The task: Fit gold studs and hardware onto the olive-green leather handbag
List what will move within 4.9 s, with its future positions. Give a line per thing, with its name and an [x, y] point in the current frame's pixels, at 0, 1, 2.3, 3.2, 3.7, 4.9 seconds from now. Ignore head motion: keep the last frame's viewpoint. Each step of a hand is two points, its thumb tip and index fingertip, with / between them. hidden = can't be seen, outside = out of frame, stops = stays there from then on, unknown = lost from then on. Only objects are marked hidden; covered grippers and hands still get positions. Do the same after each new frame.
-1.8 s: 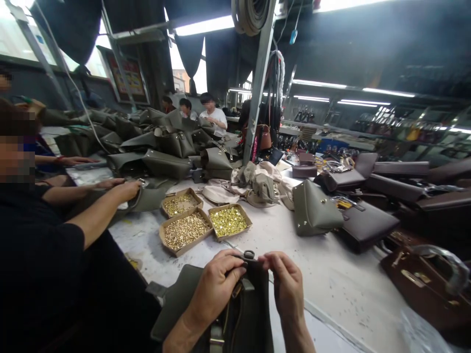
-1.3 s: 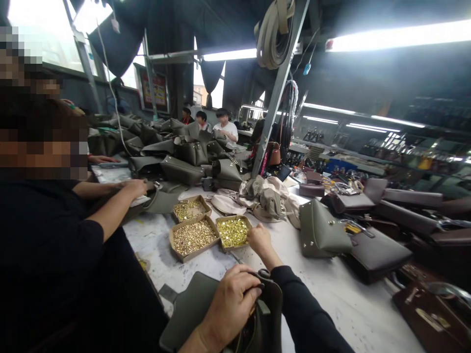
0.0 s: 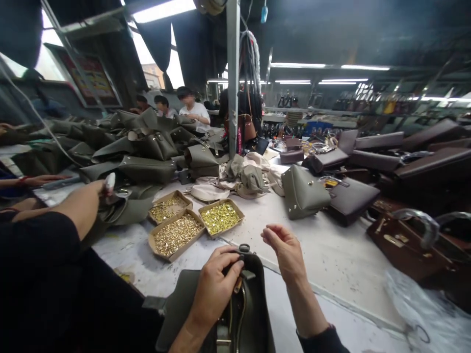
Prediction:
olive-green leather handbag: [235, 309] [240, 319] [243, 320] [241, 323] stops
small gold stud: [263, 234] [248, 267] [252, 266] hidden hidden hidden
left hand: [238, 260]/[243, 261] [244, 269]/[252, 267] [243, 273]/[256, 268] [241, 262]/[258, 250] [251, 260]/[261, 248] [253, 262]/[263, 250]
right hand: [266, 230]/[266, 229] [253, 274]/[252, 274] [260, 270]/[256, 271] [263, 270]/[258, 270] [269, 269]/[266, 272] [262, 276]/[259, 280]

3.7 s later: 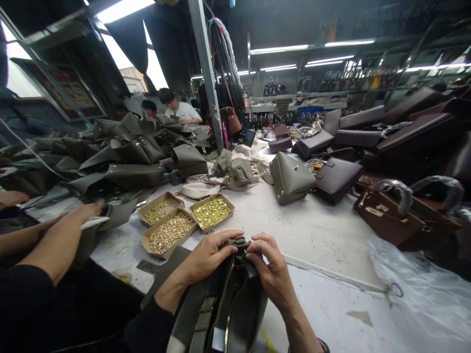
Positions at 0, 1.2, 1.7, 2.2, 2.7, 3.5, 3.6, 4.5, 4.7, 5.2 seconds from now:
olive-green leather handbag: [224, 304] [225, 306] [228, 307] [214, 309] [214, 305] [220, 302] [220, 302] [220, 301] stops
left hand: [235, 248]/[244, 235] [237, 249]/[246, 237] [243, 248]/[251, 236] [226, 239]/[230, 235] [226, 243]/[230, 239] [230, 243]/[232, 239] stops
right hand: [251, 253]/[247, 256] [244, 260]/[241, 264] [249, 257]/[247, 261] [227, 253]/[224, 257] [235, 255]/[229, 257] [237, 252]/[232, 255] [237, 252]/[231, 254] stops

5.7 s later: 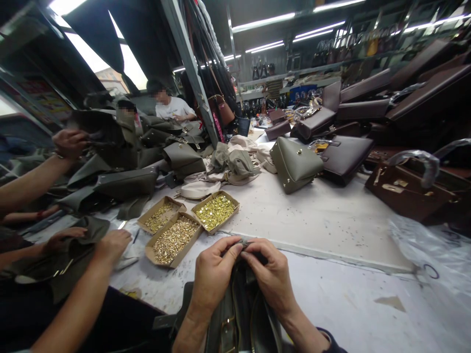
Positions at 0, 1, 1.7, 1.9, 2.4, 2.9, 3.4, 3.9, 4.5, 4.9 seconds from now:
right hand: [245, 253]/[244, 255] [246, 250]/[249, 255] [248, 248]/[248, 252] [248, 248]/[247, 252] [250, 249]/[250, 253] [252, 248]/[254, 252] [251, 250]/[250, 250] [248, 245]/[245, 239] [247, 240]/[247, 240] [246, 239]/[247, 241]

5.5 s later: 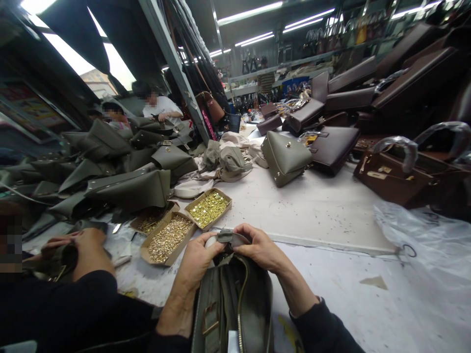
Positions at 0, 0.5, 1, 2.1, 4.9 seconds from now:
left hand: [226, 241]/[225, 235] [227, 240]/[226, 234] [228, 239]/[226, 233] [235, 260]/[236, 255] unknown
right hand: [234, 253]/[233, 238] [234, 252]/[231, 241] [235, 252]/[232, 241] [238, 265]/[242, 259] [181, 234]/[179, 241]

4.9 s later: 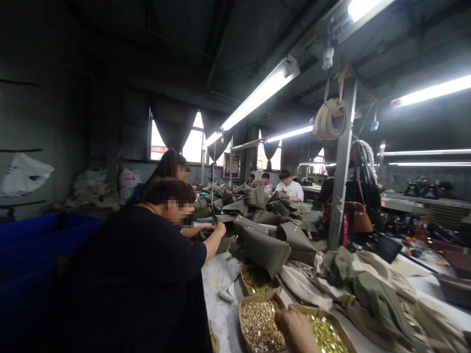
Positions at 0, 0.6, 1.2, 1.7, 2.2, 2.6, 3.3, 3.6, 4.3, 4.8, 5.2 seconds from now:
right hand: [284, 326]/[278, 333] outside/[341, 349] outside outside outside outside outside outside outside outside outside

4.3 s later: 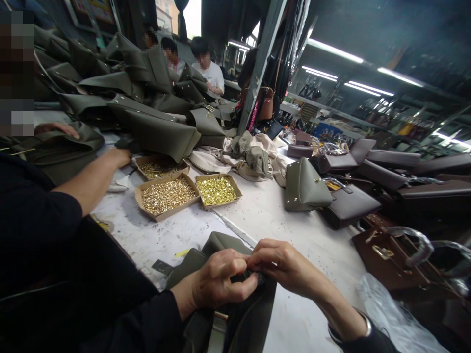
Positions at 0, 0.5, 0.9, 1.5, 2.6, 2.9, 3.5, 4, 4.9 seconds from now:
right hand: [253, 268]/[245, 271] [251, 263]/[250, 270] [256, 267]/[252, 274] [260, 269]/[252, 275] [249, 267]/[263, 274] [249, 268]/[250, 274] [255, 268]/[256, 277] stops

